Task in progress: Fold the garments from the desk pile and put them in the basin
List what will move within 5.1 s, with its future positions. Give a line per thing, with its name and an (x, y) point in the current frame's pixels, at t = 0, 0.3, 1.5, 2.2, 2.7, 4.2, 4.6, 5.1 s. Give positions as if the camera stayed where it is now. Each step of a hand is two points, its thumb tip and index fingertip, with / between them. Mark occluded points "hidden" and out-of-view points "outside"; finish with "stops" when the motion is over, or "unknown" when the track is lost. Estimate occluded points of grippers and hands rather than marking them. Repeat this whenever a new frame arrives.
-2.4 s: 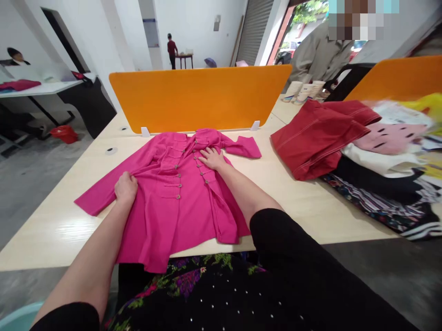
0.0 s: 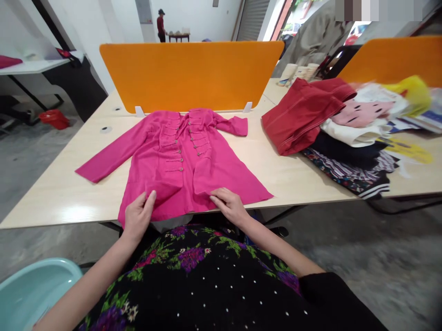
left hand: (159, 199)/(162, 201) (168, 215)/(179, 199) (180, 173)/(177, 175) (182, 182)/(183, 177) (174, 164)/(174, 154) (155, 160)/(150, 151) (156, 157)/(154, 149) (184, 165)/(185, 155)
right hand: (210, 199)/(205, 199) (205, 211)/(201, 206) (185, 211)/(187, 206) (179, 223)/(185, 220) (214, 175)/(212, 167) (182, 153)/(177, 153) (196, 145)/(199, 144) (200, 150)/(199, 149)

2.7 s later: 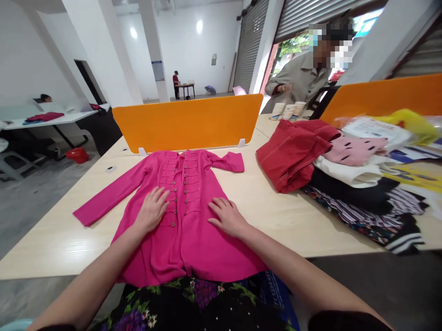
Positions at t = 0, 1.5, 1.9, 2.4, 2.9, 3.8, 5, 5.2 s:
left hand: (167, 205)/(169, 194) (152, 198)/(148, 188) (153, 196)/(152, 187) (179, 204)/(181, 193) (179, 204)/(180, 193) (175, 201)/(176, 191) (177, 212)/(177, 201) (178, 212)/(179, 198)
right hand: (207, 218)/(206, 208) (178, 191)/(174, 191) (192, 183)/(196, 181) (196, 188)/(195, 186) (187, 180)/(189, 182) (191, 210)/(193, 208) (188, 207)/(189, 207) (195, 211)/(198, 200)

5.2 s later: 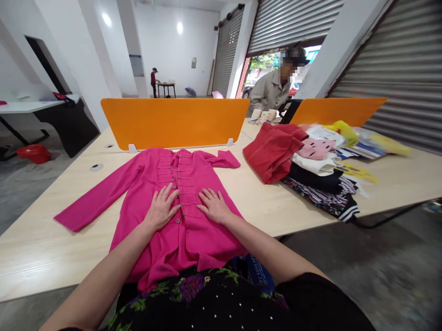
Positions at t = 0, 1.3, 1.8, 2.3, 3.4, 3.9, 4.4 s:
pink buttoned blouse: (180, 207) (182, 208) (181, 206) (181, 209) (180, 199) (182, 196) (185, 200)
left hand: (180, 206)/(179, 193) (156, 187)/(156, 182) (159, 163)/(151, 156) (160, 162)/(156, 159) (168, 162)/(164, 161) (175, 154)/(175, 154) (182, 173)/(180, 165)
right hand: (197, 204)/(197, 194) (213, 171)/(210, 176) (192, 171)/(190, 172) (189, 176)/(187, 175) (184, 162)/(191, 161) (186, 163)/(189, 161) (191, 155)/(192, 155)

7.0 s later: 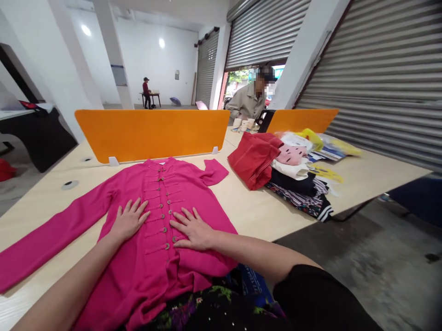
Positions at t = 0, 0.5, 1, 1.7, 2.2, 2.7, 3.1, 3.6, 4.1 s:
left hand: (145, 215)/(146, 202) (175, 220)/(178, 208) (174, 220)/(177, 209) (175, 221)/(178, 210) (175, 221)/(177, 210) (150, 203)/(152, 203) (147, 202)/(148, 203) (132, 200)/(131, 196) (125, 203)/(126, 202)
right hand: (172, 244)/(168, 217) (224, 172)/(222, 172) (230, 159)/(232, 161) (186, 150)/(186, 151) (176, 188)/(176, 180) (156, 185)/(156, 187) (157, 183)/(162, 185) (147, 188)/(147, 187) (175, 186)/(178, 179)

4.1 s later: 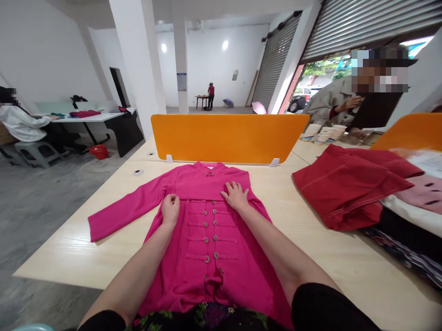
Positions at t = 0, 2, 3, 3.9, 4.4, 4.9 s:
pink buttoned blouse: (209, 225) (208, 226) (210, 227) (211, 240) (212, 249) (212, 251)
left hand: (175, 197)/(176, 196) (181, 191)/(182, 184) (197, 228)/(195, 225) (130, 306)/(121, 299) (148, 320)/(147, 297) (136, 329)/(135, 318)
right hand: (222, 191)/(226, 184) (240, 189)/(242, 186) (232, 197)/(230, 190) outside/(295, 326) outside/(280, 301) outside/(291, 321)

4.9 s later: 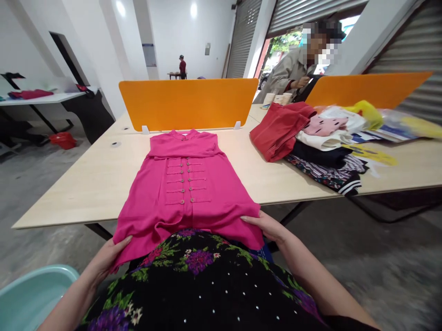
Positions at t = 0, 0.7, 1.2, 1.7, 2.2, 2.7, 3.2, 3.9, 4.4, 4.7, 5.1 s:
pink buttoned blouse: (186, 186) (185, 181) (186, 181) (186, 182) (183, 185) (183, 164) (185, 155) (182, 178) (186, 180) (188, 183) (183, 178)
left hand: (136, 237)/(134, 237) (169, 228)/(164, 225) (164, 233)/(162, 238) (150, 235)/(146, 225) (121, 224)/(119, 212) (129, 153)/(129, 150) (147, 153)/(140, 156) (142, 178)/(137, 171) (181, 180)/(180, 171) (182, 180)/(180, 172) (185, 191)/(182, 181)
right hand: (242, 217)/(237, 210) (226, 222)/(226, 215) (229, 222)/(228, 215) (223, 221)/(220, 214) (242, 199)/(237, 195) (229, 142)/(227, 147) (220, 143)/(224, 148) (220, 171)/(224, 170) (211, 157)/(213, 156) (212, 160)/(212, 158) (207, 154)/(208, 149)

